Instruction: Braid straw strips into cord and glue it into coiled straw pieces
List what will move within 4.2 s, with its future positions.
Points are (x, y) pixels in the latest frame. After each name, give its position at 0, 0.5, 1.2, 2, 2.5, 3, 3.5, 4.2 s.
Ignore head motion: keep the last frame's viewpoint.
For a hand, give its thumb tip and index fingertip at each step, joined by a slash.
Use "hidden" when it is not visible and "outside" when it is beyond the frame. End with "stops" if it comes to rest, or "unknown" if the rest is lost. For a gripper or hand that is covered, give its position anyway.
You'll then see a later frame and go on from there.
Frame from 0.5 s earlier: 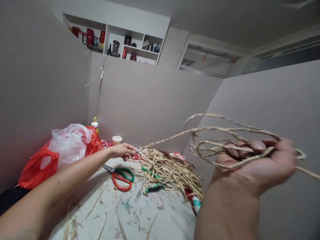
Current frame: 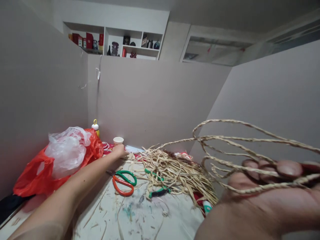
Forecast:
braided straw cord: hidden hidden (187, 150) (194, 159) (194, 162) (191, 161) hidden hidden
oval coiled straw piece: (129, 157) (132, 140) (158, 150) (161, 181) (158, 179) (158, 178) (157, 180) (155, 176)
left hand: (127, 150)/(125, 148) (132, 139)/(131, 139) (155, 159)/(154, 167) (150, 164)/(152, 162) (148, 162)/(151, 153) (146, 162)/(151, 159) (145, 166)/(152, 162) (149, 158)/(150, 155)

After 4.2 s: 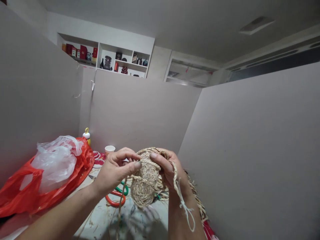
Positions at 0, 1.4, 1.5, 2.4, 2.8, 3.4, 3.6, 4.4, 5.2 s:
braided straw cord: hidden (170, 157) (172, 156) (172, 147) (166, 146) (167, 146) (168, 147) (164, 150) (156, 160)
oval coiled straw piece: (146, 180) (140, 169) (140, 169) (132, 160) (130, 159) (127, 156) (125, 154) (131, 159) (129, 163)
left hand: (141, 164)/(141, 161) (134, 153)/(155, 166) (133, 152)/(154, 165) (126, 146)/(144, 152) (124, 144)/(142, 149) (121, 143)/(136, 150) (120, 142)/(135, 148) (128, 149)/(133, 151) (130, 153)/(128, 149)

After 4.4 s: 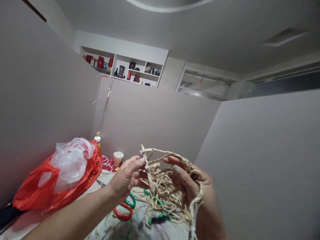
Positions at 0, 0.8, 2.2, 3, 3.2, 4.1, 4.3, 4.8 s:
braided straw cord: (185, 165) (177, 175) (184, 173) (184, 174) (185, 173) (191, 177) (191, 177) (195, 177)
oval coiled straw piece: (147, 170) (144, 174) (147, 176) (148, 177) (148, 179) (154, 173) (155, 174) (158, 173)
left hand: (145, 159)/(148, 161) (148, 164)/(144, 159) (141, 164)/(143, 155) (142, 166)/(141, 158) (144, 167)/(144, 159) (150, 178)/(149, 156) (150, 178)/(148, 157) (151, 177)/(145, 151)
right hand: (172, 167)/(169, 160) (159, 173)/(158, 172) (167, 166)/(166, 171) (167, 168)/(170, 176) (166, 168)/(171, 177) (170, 164)/(178, 178) (170, 165)/(176, 175) (173, 165)/(180, 176)

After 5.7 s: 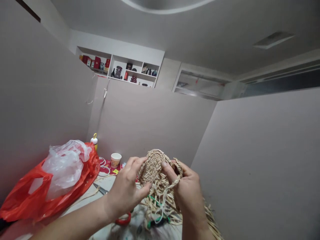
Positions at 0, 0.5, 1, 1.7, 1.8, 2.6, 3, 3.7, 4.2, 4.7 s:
braided straw cord: (178, 170) (206, 164) (195, 163) (162, 162) (158, 162) (157, 170) (151, 169) (178, 165) (160, 178) (135, 155)
oval coiled straw piece: (151, 167) (128, 156) (122, 173) hidden hidden (117, 176) stops
left hand: (147, 183)/(150, 161) (124, 155)/(127, 156) (121, 170)/(121, 170) (147, 170)/(150, 172) (148, 173)/(147, 175) (149, 186)/(158, 180) (143, 161)/(144, 162) unknown
right hand: (161, 163)/(164, 168) (212, 162)/(214, 169) (201, 162)/(202, 168) (168, 160)/(166, 165) (164, 160)/(162, 165) (152, 160)/(155, 170) (147, 170)/(151, 176) (194, 167)/(192, 169) (167, 157)/(166, 159) (129, 168)/(128, 168)

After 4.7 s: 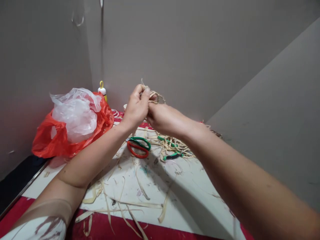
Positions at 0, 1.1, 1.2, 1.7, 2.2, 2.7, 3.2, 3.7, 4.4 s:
braided straw cord: (155, 97) (156, 79) (157, 77) (145, 96) (137, 106) (136, 107) (139, 117) (130, 110) (120, 93)
red and green handled scissors: (137, 145) (137, 145) (137, 145) (137, 145) (137, 145) (137, 145) (137, 145) (132, 134) (128, 136)
right hand: (147, 114)/(144, 114) outside/(67, 209) (69, 218)/(70, 196) (153, 175)/(142, 168) (165, 140)/(161, 141) (156, 145)/(153, 145) (149, 159)/(142, 152) (143, 138)/(139, 132) (135, 139)/(135, 138)

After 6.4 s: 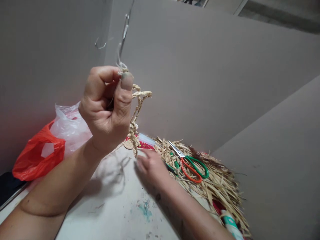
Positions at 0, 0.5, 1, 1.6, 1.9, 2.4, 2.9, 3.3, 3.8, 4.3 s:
braided straw cord: (136, 117) (131, 118) (116, 137) (133, 158) (135, 163) (135, 162) (136, 169) (138, 169) (157, 198) (168, 218)
left hand: (131, 79)/(128, 88) (120, 80)/(123, 82) (120, 79)/(122, 81) (145, 99)/(151, 104) (152, 109)/(158, 110) (163, 118)/(167, 119) (166, 119)/(163, 122) (174, 118)/(162, 125) (172, 133)/(165, 139) (180, 145)/(176, 158)
right hand: (138, 162)/(138, 159) (142, 159)/(140, 158) (130, 142)/(125, 142) outside outside (175, 188)/(171, 186) (169, 167)/(165, 167) (159, 132)/(148, 136) (182, 166)/(163, 142) (184, 144)/(176, 136)

